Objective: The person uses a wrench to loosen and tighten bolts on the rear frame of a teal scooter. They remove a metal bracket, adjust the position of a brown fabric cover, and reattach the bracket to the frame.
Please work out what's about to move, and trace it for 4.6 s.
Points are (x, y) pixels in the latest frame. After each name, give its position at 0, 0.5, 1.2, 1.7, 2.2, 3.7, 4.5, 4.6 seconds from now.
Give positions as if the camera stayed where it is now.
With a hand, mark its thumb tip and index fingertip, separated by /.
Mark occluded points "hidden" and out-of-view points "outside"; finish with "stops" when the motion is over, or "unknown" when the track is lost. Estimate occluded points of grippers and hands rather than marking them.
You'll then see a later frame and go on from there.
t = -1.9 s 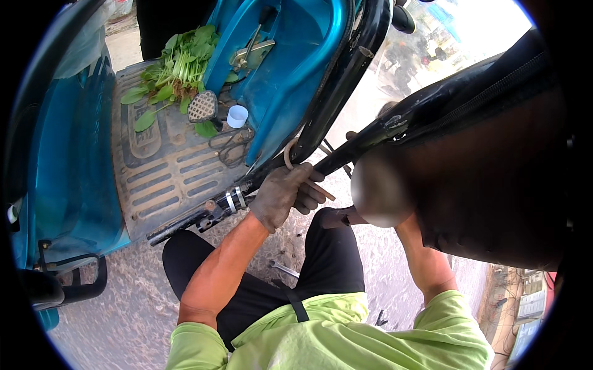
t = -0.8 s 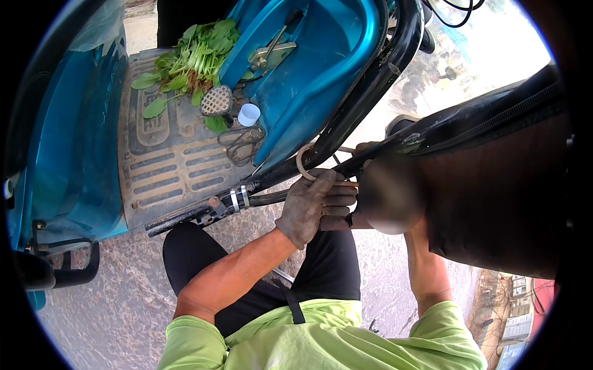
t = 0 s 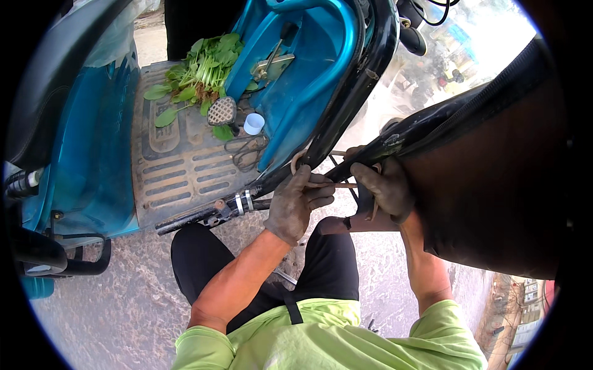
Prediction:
rusty metal U-bolt: (296, 168) (299, 177) (299, 177) (303, 177) (300, 182) (305, 174) (313, 182) (313, 183)
rusty metal bracket plate: (373, 205) (380, 209) (394, 202) (398, 205) (392, 204) (378, 192) stops
brown fabric cover on black tube frame: (477, 171) (476, 175) (486, 172) (490, 167) (504, 139) (476, 166) (487, 173) (492, 168)
left hand: (303, 166)/(323, 178) (287, 164)/(309, 173) (282, 163)/(305, 183) (289, 157)/(312, 173) (288, 155)/(304, 175) (281, 162)/(300, 180) (301, 151)/(313, 170) (304, 155)/(301, 162)
right hand: (354, 168)/(350, 158) (361, 168)/(354, 158) (381, 152)/(372, 143) (380, 154)/(373, 143) (383, 134)/(373, 133) (376, 149)/(364, 144) stops

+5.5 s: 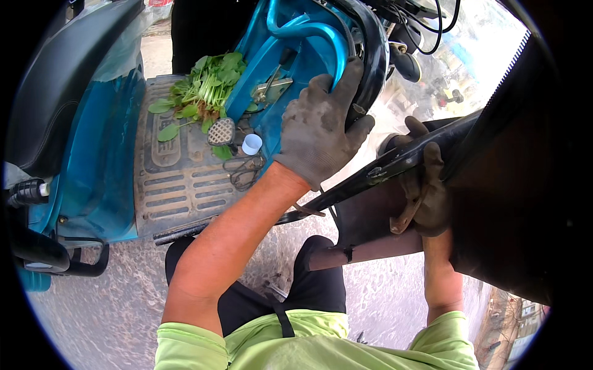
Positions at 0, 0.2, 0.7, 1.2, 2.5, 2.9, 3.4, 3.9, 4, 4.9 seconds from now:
rusty metal U-bolt: (306, 209) (306, 209) (306, 209) (306, 209) (293, 199) (298, 209) (302, 210) (298, 205) (296, 206) (288, 187)
rusty metal bracket plate: (406, 215) (442, 196) (440, 193) (432, 188) (359, 235) (350, 232) (342, 231) (350, 231) (349, 232) (344, 230)
brown fabric cover on black tube frame: (491, 190) (507, 176) (507, 187) (500, 185) (454, 188) (437, 199) (427, 208) (438, 188) (435, 187) (435, 199)
left hand: (364, 123)/(350, 65) (365, 122)/(352, 65) (367, 124)/(350, 65) (378, 186)/(347, 75) (297, 198)/(303, 199) (275, 188)/(299, 190) (274, 168)/(296, 182) (271, 175)/(288, 179) (273, 176)/(289, 185) (280, 180)/(284, 188)
right hand: (430, 150)/(405, 129) (476, 132)/(440, 112) (468, 125)/(436, 110) (469, 134)/(436, 112) (338, 187)/(333, 177) (328, 188)/(321, 181) (325, 186)/(318, 181) (325, 187)/(324, 187) (327, 188)/(326, 190) (328, 188)/(326, 192)

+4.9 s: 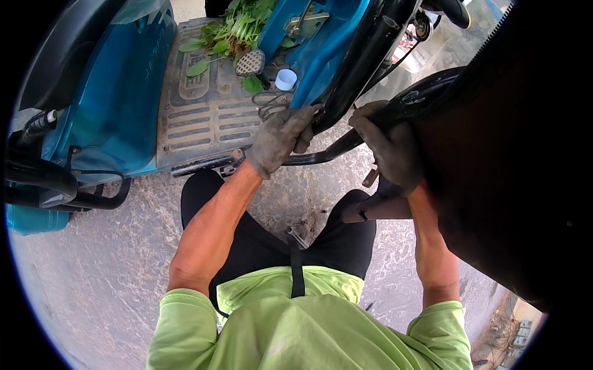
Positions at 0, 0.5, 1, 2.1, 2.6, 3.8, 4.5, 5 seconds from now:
rusty metal U-bolt: (310, 113) (322, 105) (317, 109) (312, 112) (298, 116) (300, 123) (303, 130) (309, 121)
rusty metal bracket plate: (372, 176) (370, 174) (366, 174) (365, 170) (369, 173) (383, 179) (376, 166) (375, 159)
brown fabric cover on black tube frame: (482, 162) (484, 161) (487, 158) (495, 161) (499, 160) (522, 166) (506, 153) (500, 152)
left hand: (307, 110)/(313, 122) (326, 99)/(322, 103) (318, 101)/(321, 122) (299, 108)/(319, 126) (292, 106)/(312, 101) (294, 113)/(310, 112) (289, 119)/(301, 118) (332, 107)/(326, 110)
right hand: (358, 121)/(357, 127) (364, 127)/(362, 122) (366, 125)/(361, 121) (363, 127)/(360, 123) (362, 126)/(360, 123) (373, 111)/(368, 116) (366, 117)/(366, 124) (371, 115)/(370, 122)

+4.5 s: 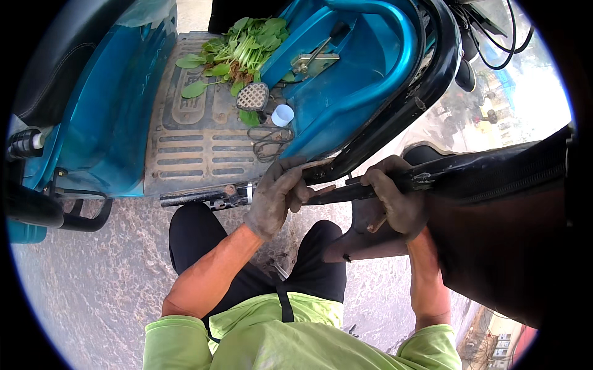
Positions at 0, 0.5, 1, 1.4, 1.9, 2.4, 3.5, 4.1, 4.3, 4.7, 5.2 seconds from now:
rusty metal U-bolt: (306, 176) (314, 169) (322, 161) (330, 154) (323, 151) hidden (313, 162) (313, 157) (307, 154) (309, 154) (321, 156)
rusty metal bracket plate: (377, 222) (378, 217) (379, 215) (378, 217) (381, 220) (378, 218) (378, 220) (379, 225) (384, 225) (343, 245) (314, 252)
brown fabric cover on black tube frame: (491, 217) (487, 220) (491, 221) (485, 218) (491, 226) (492, 223) (491, 223) (489, 222) (482, 219) (395, 234) (395, 234)
left hand: (295, 166)/(304, 163) (340, 160)/(332, 160) (345, 145)/(338, 143) (341, 142)/(336, 140) (330, 156)/(326, 151) (338, 144)/(331, 144) (301, 159)/(323, 173) (321, 157)/(323, 178) (310, 158)/(319, 177) (307, 162)/(322, 176) (295, 156)/(324, 171)
right hand: (373, 177)/(372, 182) (378, 175)/(375, 180) (377, 173)/(376, 179) (374, 177)/(373, 182) (377, 174)/(375, 180) (379, 175)/(373, 179) (378, 174)/(373, 177) (373, 173)/(369, 179) (367, 177)/(365, 175) (338, 207)/(332, 207) (285, 249)/(292, 249)

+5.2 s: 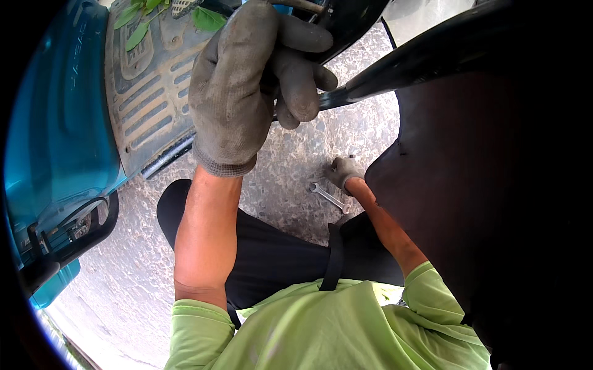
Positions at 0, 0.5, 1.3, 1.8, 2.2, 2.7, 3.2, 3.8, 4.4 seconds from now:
rusty metal U-bolt: (287, 4) (264, 7) (278, 11) (282, 19) (264, 11) (266, 9) (269, 8) (270, 10) (249, 32)
rusty metal bracket plate: (360, 172) (339, 176) (345, 182) stops
silver wrench: (330, 198) (320, 190) (322, 193) (324, 175) (349, 154) (454, 58) (478, 72) (477, 92) (448, 77)
left hand: (220, 27)/(314, 35) (214, 25)/(315, 48) (259, 20)/(320, 49) (282, 12)/(332, 51) (247, 18)/(316, 46) (204, 30)/(297, 45) (213, 31)/(308, 38) (235, 36)/(319, 36) (255, 37)/(311, 26)
right hand: (327, 168)/(336, 166) (326, 203)/(332, 198) (332, 205)/(339, 200) (334, 185)/(333, 185) (402, 103)/(380, 88) (425, 66)/(431, 87) (428, 70)/(432, 90) (439, 90)/(453, 118) (439, 81)/(423, 82)

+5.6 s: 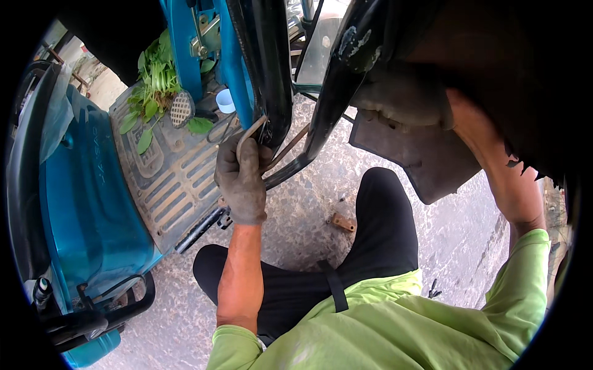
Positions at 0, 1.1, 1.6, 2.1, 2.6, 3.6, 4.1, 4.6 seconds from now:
rusty metal U-bolt: (243, 148) (237, 151) (230, 154) (239, 154) (241, 155) (241, 158) (239, 159) (246, 159)
silver wrench: (310, 90) (313, 81) hidden hidden hidden (348, 63) (345, 81) (348, 82)
left hand: (249, 140)/(252, 135) (239, 138)/(245, 129) (230, 145)/(234, 136) (231, 143)/(230, 130) (231, 143)/(231, 127) (222, 144)/(224, 128) stops
right hand: (355, 97)/(363, 107) (376, 90)/(385, 103) (400, 83)/(408, 99) (419, 83)/(425, 100) (358, 90)/(370, 104) (335, 69)/(330, 82) (357, 56)/(347, 74) (353, 64)/(331, 66)

